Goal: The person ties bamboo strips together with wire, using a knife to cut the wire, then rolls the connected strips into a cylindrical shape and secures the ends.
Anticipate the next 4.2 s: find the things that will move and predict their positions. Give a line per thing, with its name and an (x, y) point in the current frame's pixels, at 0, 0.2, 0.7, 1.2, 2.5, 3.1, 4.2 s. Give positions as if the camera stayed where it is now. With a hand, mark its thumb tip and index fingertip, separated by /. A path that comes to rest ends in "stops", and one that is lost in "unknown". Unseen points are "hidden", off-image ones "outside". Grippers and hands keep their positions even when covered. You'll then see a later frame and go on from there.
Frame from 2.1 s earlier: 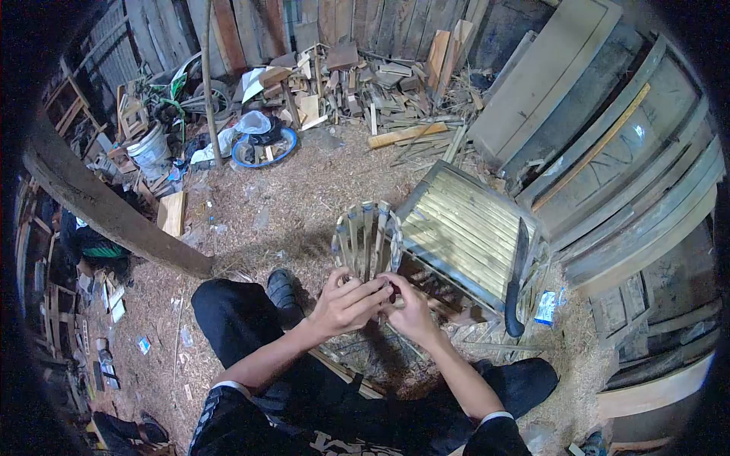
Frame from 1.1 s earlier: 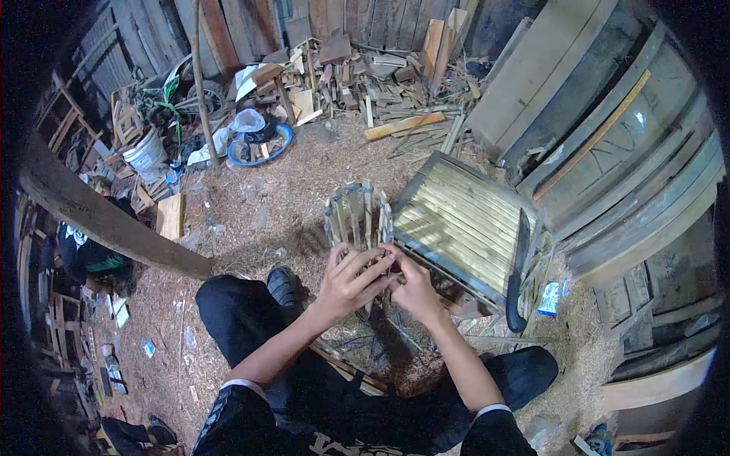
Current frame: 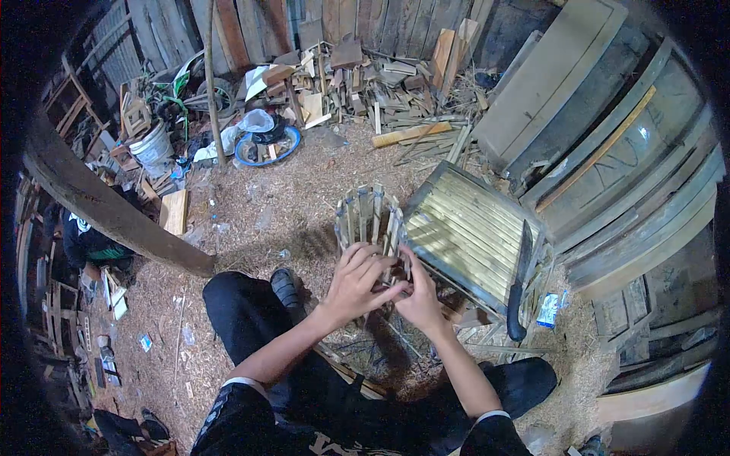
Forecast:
tied bamboo slat panel: (370, 228) (369, 227) (368, 240) (358, 240) (364, 227) (366, 227) (368, 234)
left hand: (400, 285)/(395, 257) (400, 290)/(394, 258) (338, 269)/(340, 230) (291, 242)/(292, 206) (397, 254)/(402, 203) (410, 283)/(420, 245) (443, 336)/(469, 322)
right hand: (391, 287)/(405, 243) (383, 291)/(404, 245) (406, 266)/(411, 244) (431, 270)/(434, 251) (427, 291)/(436, 272) (439, 260)/(452, 240) (497, 324)/(511, 309)

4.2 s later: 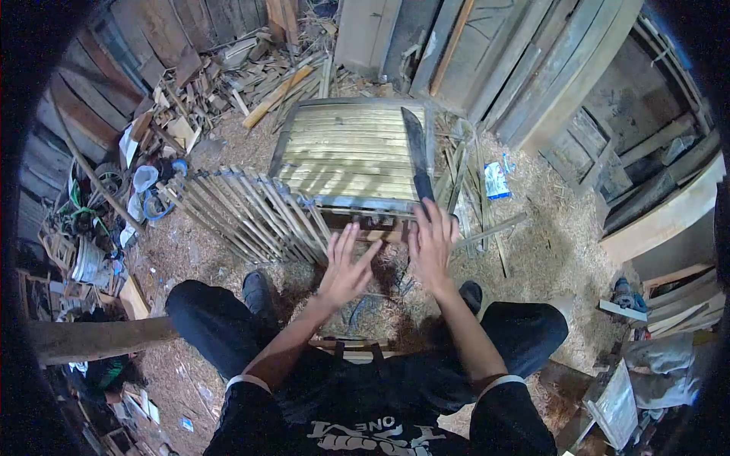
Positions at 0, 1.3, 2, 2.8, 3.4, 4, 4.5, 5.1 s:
short blue-grey tie strip: hidden (379, 277) (347, 219) (281, 239) (274, 214) (290, 228) (302, 239) (299, 201)
left hand: (370, 267)/(382, 241) (362, 291)/(374, 271) (318, 237)/(315, 225) (283, 250)/(285, 237) (237, 223)/(235, 217) (266, 235)/(265, 224) (295, 246)/(291, 233) (285, 226)/(280, 206)
right hand: (415, 227)/(418, 204) (392, 288)/(392, 278) (382, 216)/(391, 211) (285, 254)/(273, 224) (311, 216)/(317, 218) (324, 224)/(328, 198) (302, 246)/(300, 226) (314, 203)/(322, 191)

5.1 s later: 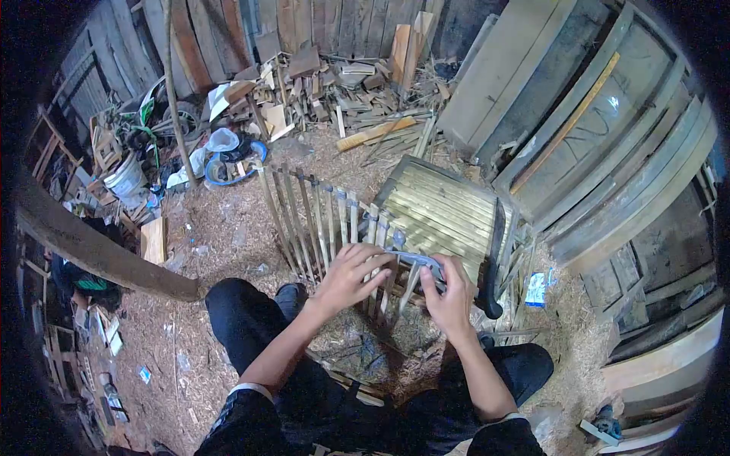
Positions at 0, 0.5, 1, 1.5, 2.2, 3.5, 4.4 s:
tied bamboo slat panel: (339, 234) (346, 238) (342, 237) (344, 237) (345, 239) (344, 239) (348, 253)
short blue-grey tie strip: (411, 258) (461, 244) (418, 265) (419, 277) (414, 284) (408, 280) (407, 257)
left hand: (386, 272)/(390, 253) (404, 274)/(405, 256) (402, 273)/(407, 258) (403, 285)/(402, 274) (411, 295)/(414, 297) (396, 280)/(400, 276) (359, 219)/(364, 200)
right hand: (426, 266)/(433, 258) (470, 263)/(467, 262) (430, 275)/(429, 273) (429, 279)/(435, 271) (415, 300)/(419, 285) (407, 298)/(407, 285) (404, 278)/(403, 271)

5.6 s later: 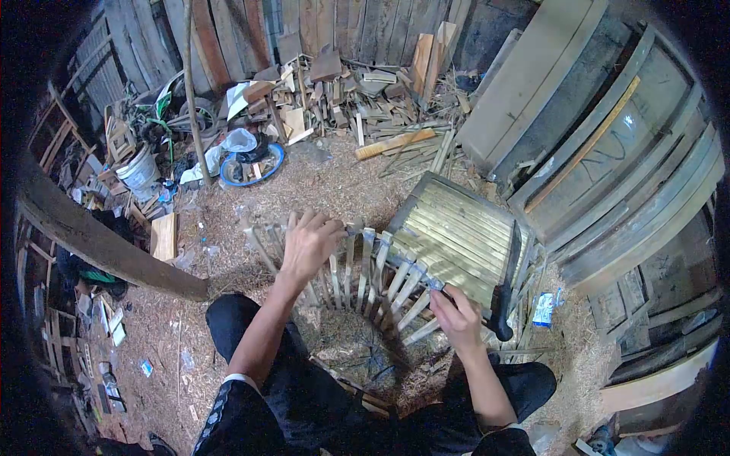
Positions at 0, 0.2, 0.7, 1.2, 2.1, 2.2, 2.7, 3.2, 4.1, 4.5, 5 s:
tied bamboo slat panel: (354, 274) (352, 263) (318, 249) (281, 256) (289, 247) (283, 248) (281, 237) (294, 239) (283, 226) (291, 225) (293, 226)
short blue-grey tie strip: (433, 285) (422, 277) (365, 239) (336, 234) (337, 221) (327, 221) (324, 213) (334, 214) (314, 221) (325, 215) (315, 235)
left hand: (340, 235)/(338, 226) (342, 227)/(338, 221) (305, 219)/(300, 206) (264, 249)/(247, 217) (251, 271)/(251, 228) (243, 267)/(247, 230) (231, 245)/(234, 242) (277, 292)/(274, 264) (280, 250)/(274, 236) (267, 249)/(269, 248) (271, 256)/(271, 250)
right hand: (433, 300)/(436, 293) (417, 294)/(420, 286) (358, 255)/(359, 246) (334, 251)/(335, 245) (335, 236)/(336, 233) (327, 235)/(328, 231) (322, 229)/(325, 226) (333, 230)/(338, 228) (304, 240)/(307, 233) (316, 225)/(321, 221) (310, 246)/(309, 239)

